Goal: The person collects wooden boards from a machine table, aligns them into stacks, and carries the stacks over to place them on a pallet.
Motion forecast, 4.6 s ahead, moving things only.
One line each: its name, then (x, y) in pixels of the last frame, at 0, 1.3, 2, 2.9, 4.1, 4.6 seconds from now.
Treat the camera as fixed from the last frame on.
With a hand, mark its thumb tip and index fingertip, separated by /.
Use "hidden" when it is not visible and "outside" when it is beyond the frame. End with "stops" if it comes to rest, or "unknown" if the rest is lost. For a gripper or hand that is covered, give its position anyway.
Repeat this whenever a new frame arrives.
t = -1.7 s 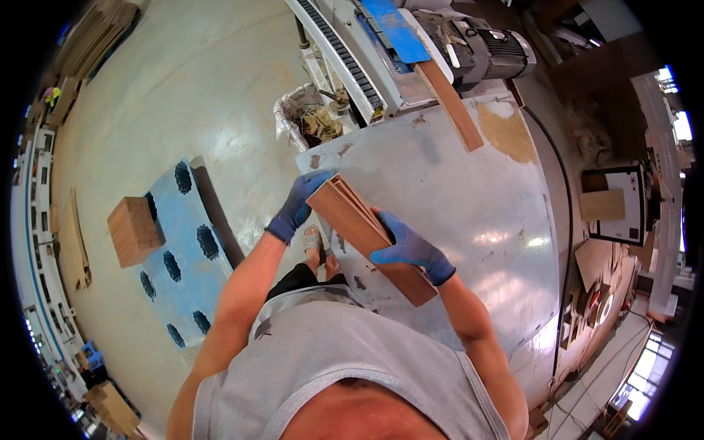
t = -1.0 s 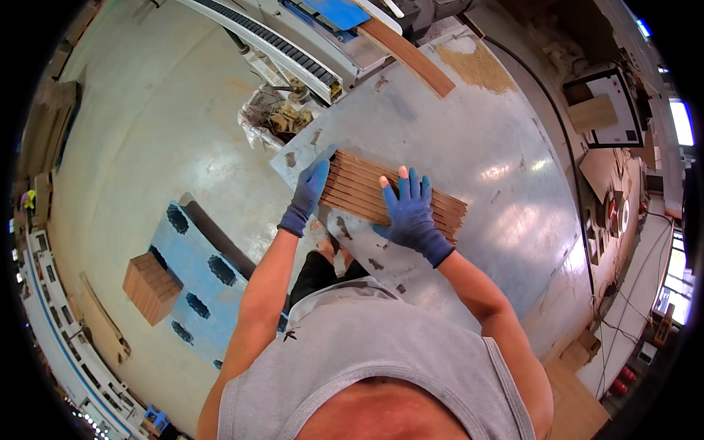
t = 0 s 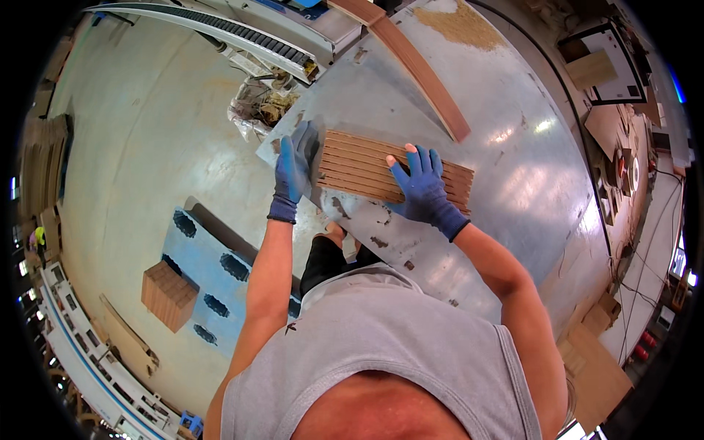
left hand: (285, 136)/(307, 123) (305, 136)/(322, 123) (305, 136)/(321, 123) (320, 138)/(329, 125) (421, 139)/(421, 136) (437, 144)/(436, 141)
right hand: (391, 201)/(391, 159) (481, 190)/(478, 181) (417, 199)/(435, 147) (413, 206)/(416, 160) (409, 206)/(410, 163) (409, 205)/(410, 165)

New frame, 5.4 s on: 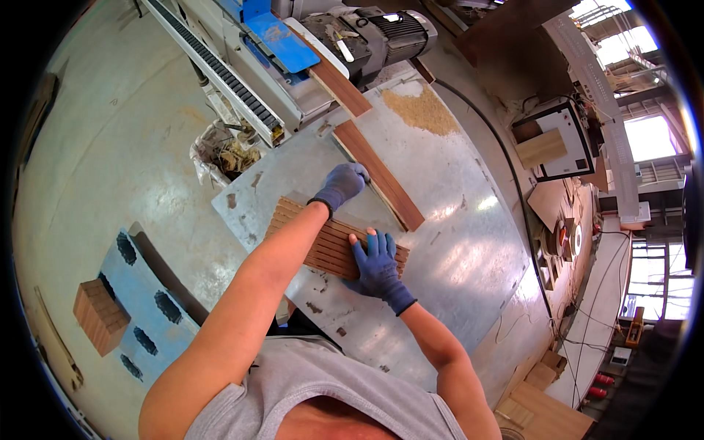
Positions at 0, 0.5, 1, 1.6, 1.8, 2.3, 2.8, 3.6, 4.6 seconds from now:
stack of brown wooden boards: (337, 242) (338, 244) (341, 248) (314, 238) (272, 244) (183, 276) (131, 338) (121, 364) (127, 346)
left hand: (360, 176)/(366, 176) (346, 180)/(351, 183) (311, 214)/(308, 205) (235, 201)/(241, 191) (211, 243)/(218, 236) (167, 293)/(172, 271) (130, 356)/(133, 331) (117, 369)/(119, 362) (126, 348)/(129, 344)
right hand: (347, 275)/(354, 237) (345, 277)/(353, 237) (347, 278)/(353, 238) (334, 274)/(337, 236) (299, 276)/(296, 238) (212, 297)/(201, 255) (134, 344)/(133, 332) (120, 366)/(122, 351) (124, 347)/(125, 340)

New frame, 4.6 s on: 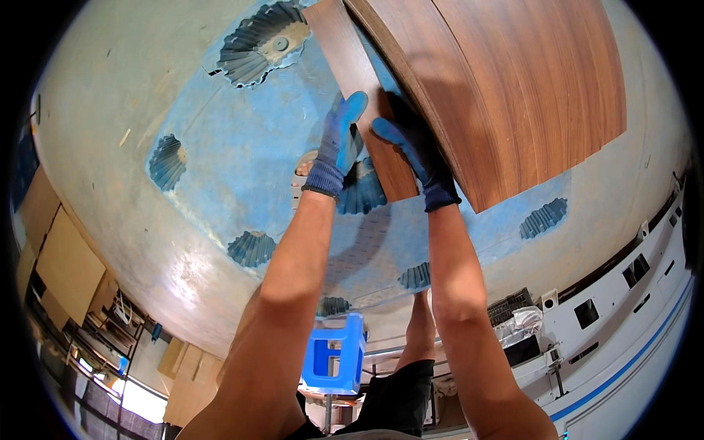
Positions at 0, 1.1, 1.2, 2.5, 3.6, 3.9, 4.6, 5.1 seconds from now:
stack of brown wooden boards: (365, 104) (387, 96) (386, 95) hidden hidden hidden hidden hidden
left hand: (360, 98)/(364, 86) (381, 78)/(376, 76) (380, 78)/(374, 76) (452, 349)/(446, 342) (372, 378)/(369, 371) (434, 382)/(430, 374) (414, 397)/(413, 388) (425, 392)/(424, 385)
right hand: (377, 121)/(386, 96) (433, 181)/(428, 167) (430, 182)/(427, 168) (521, 364)/(518, 367) (424, 406)/(419, 406) (429, 425)/(424, 425) (415, 430)/(418, 429) (410, 428)/(414, 428)

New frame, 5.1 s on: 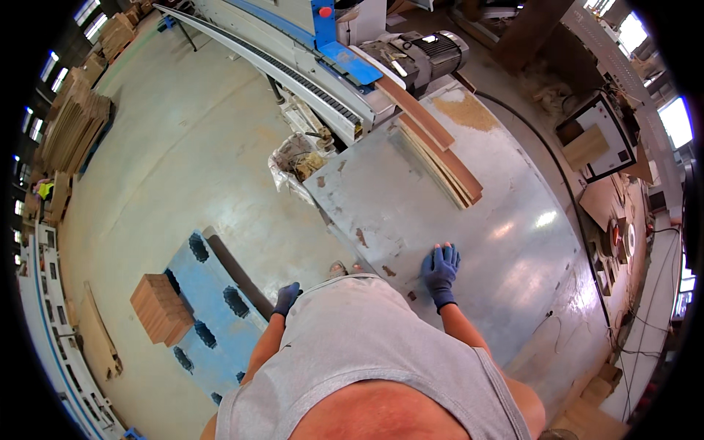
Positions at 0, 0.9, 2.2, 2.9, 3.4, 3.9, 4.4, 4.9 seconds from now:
left hand: (298, 287)/(297, 288) (291, 281)/(292, 289) (297, 280)/(298, 289) (303, 269)/(305, 271) (306, 281)/(299, 281) (303, 256)/(305, 259) (302, 262)/(304, 266) (297, 276)/(297, 278)
right hand: (430, 257)/(438, 246) (432, 258)/(439, 245) (434, 257)/(440, 246) (573, 355)/(630, 366) outside unknown

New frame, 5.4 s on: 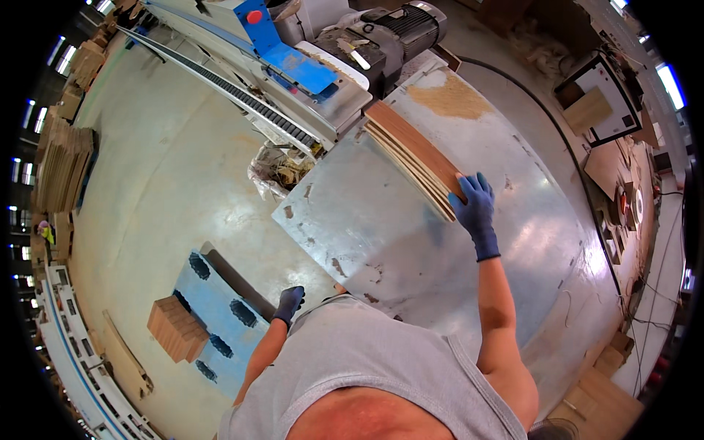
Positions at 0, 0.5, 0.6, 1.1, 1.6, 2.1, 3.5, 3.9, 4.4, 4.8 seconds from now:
stack of brown wooden boards: (416, 157) (427, 163) (424, 164) (376, 222) (353, 273) (360, 259) (382, 232) (382, 234) (384, 231) (385, 228)
left hand: (301, 287)/(303, 288) (305, 284)/(309, 287) (303, 290)/(306, 291) (289, 268)/(297, 266) (299, 273)/(296, 263) (300, 242)/(300, 233) (323, 200)/(332, 190) (319, 206)/(323, 198) (378, 218)/(375, 197) (385, 218)/(380, 208)
right hand: (453, 194)/(459, 175) (434, 156)/(431, 145) (425, 156)/(419, 154) (374, 224)/(367, 207) (348, 284)/(336, 256) (361, 272)/(345, 239) (381, 262)/(388, 219) (382, 261)/(388, 220) (384, 260)/(388, 222) (393, 259)/(397, 221)

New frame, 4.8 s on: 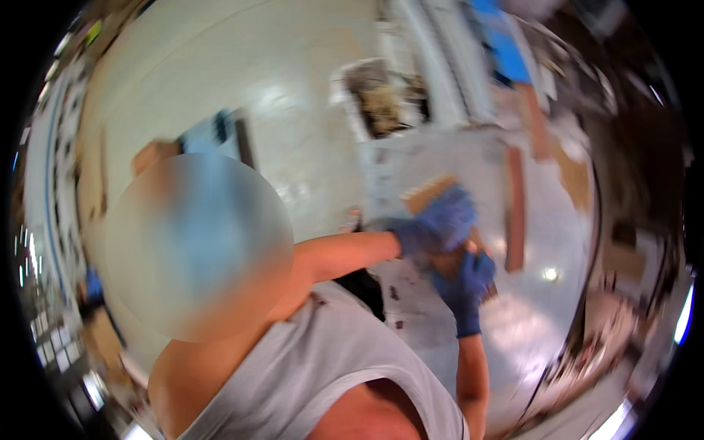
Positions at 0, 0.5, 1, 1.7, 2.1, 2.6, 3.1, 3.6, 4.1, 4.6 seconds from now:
stack of brown wooden boards: (451, 236) (434, 219) (240, 170) (144, 219) (155, 225) (161, 218) stops
left hand: (465, 234)/(467, 220) (392, 190)/(381, 163) (226, 175)/(245, 162) (138, 225)/(147, 216) (152, 229)/(159, 224) (156, 221)/(163, 217) (159, 215)/(165, 212) (156, 210)/(164, 209) stops
right hand: (438, 270)/(472, 243) (426, 251)/(456, 222) (241, 185)/(245, 160) (141, 219)/(149, 207) (153, 224)/(157, 214) (158, 217)/(166, 210) (157, 215)/(157, 206) (158, 207)/(159, 199) (164, 201)/(166, 193) (178, 194)/(181, 186)

